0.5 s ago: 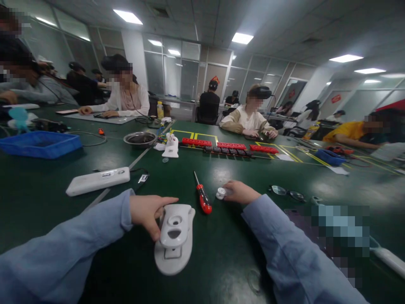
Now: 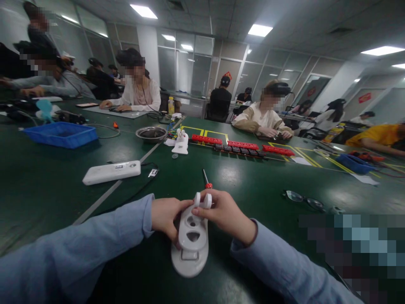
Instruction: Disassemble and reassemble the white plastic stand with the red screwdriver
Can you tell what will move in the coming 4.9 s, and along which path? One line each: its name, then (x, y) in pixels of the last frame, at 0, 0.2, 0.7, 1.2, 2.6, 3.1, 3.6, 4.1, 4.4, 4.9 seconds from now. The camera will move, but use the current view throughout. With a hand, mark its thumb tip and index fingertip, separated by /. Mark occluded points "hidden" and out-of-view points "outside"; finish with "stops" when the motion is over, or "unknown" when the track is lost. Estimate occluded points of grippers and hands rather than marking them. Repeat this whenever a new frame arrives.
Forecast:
white plastic stand base: (190, 240) (190, 241) (189, 240) (188, 249) (201, 210) (202, 211) (202, 204) (199, 223) (201, 236) (201, 236)
small white two-pronged hinge piece: (202, 201) (198, 208) (191, 219) (192, 220) (202, 178) (200, 179) (204, 174) hidden hidden hidden
red and black screwdriver: (208, 183) (208, 183) (208, 183) (208, 183) (208, 183) (208, 183) (208, 183) (208, 183) (208, 185) (281, 154)
left hand: (180, 246)/(197, 208) (180, 240)/(196, 211) (179, 239)/(196, 213) (174, 213)/(187, 192) (197, 202)/(189, 207) (202, 205)/(191, 207) (197, 195)/(190, 202) (200, 207)/(188, 209) (182, 175)/(184, 172) (182, 160)/(189, 157)
right hand: (191, 212)/(196, 206) (187, 218)/(192, 208) (195, 208)/(183, 204) (192, 206)/(184, 200) (211, 200)/(210, 204) (210, 201)/(211, 203) (212, 196)/(207, 181) (205, 210)/(202, 195) (211, 187)/(214, 180) (274, 149)/(260, 135)

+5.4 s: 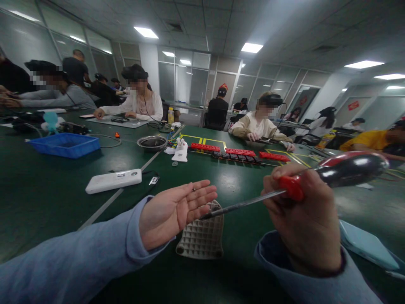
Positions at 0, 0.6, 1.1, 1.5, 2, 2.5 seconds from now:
red and black screwdriver: (310, 180) (313, 190) (313, 189) (310, 189) (301, 187) (288, 175)
left hand: (193, 184)/(207, 181) (205, 195)/(219, 186) (205, 194)/(219, 187) (204, 194)/(218, 185) (204, 195)/(219, 190) (198, 186)/(213, 185)
right hand: (301, 166)/(284, 178) (290, 177)/(294, 183) (292, 176)/(292, 183) (290, 176)/(292, 182) (276, 175)/(279, 182) (269, 164)/(275, 176)

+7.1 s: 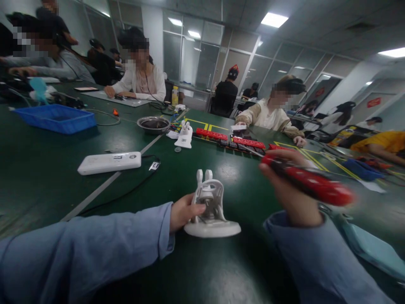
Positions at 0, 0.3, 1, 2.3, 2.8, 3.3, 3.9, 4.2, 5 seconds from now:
white plastic stand base: (211, 213) (210, 220) (206, 235) (218, 172) (216, 163) (222, 183) (192, 234) (195, 235) (212, 250)
small white two-pronged hinge piece: (204, 177) (207, 186) (217, 220) hidden (248, 191) (248, 191) (248, 191) (241, 183) (228, 210)
red and black screwdriver: hidden (227, 193) (248, 215) stops

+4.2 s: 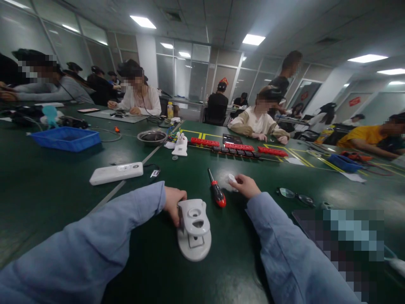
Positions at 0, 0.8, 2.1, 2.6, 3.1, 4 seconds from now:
white plastic stand base: (194, 228) (208, 238) (201, 236) (202, 225) (202, 225) (201, 193)
small white two-pronged hinge piece: (231, 182) (217, 201) (205, 209) (206, 207) (206, 207) (203, 171)
round metal washer: hidden hidden hidden hidden (202, 177) (218, 179)
left hand: (179, 226)/(185, 205) (201, 237)/(204, 209) (192, 233)/(200, 211) (199, 191)/(199, 189) unknown
right hand: (229, 184)/(235, 183) (209, 209)/(207, 202) (202, 217)/(196, 200) (203, 181)/(195, 172) (197, 179)/(201, 174) (221, 180)/(220, 186)

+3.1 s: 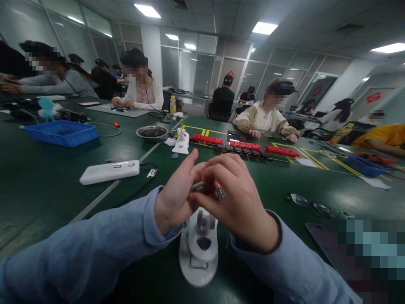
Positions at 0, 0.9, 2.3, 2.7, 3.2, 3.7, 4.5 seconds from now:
white plastic stand base: (199, 249) (199, 204) (196, 227) stops
small white two-pronged hinge piece: (204, 221) (203, 175) hidden hidden hidden hidden hidden
red and black screwdriver: (220, 191) (220, 191) (220, 191) (218, 192) (263, 156) (355, 174) (356, 189)
round metal washer: (200, 186) (221, 187) hidden hidden hidden hidden hidden
right hand: (193, 188)/(200, 183) (225, 188)/(223, 194) (204, 204)/(202, 189) (213, 195)/(216, 183) (258, 148)/(251, 137) unknown

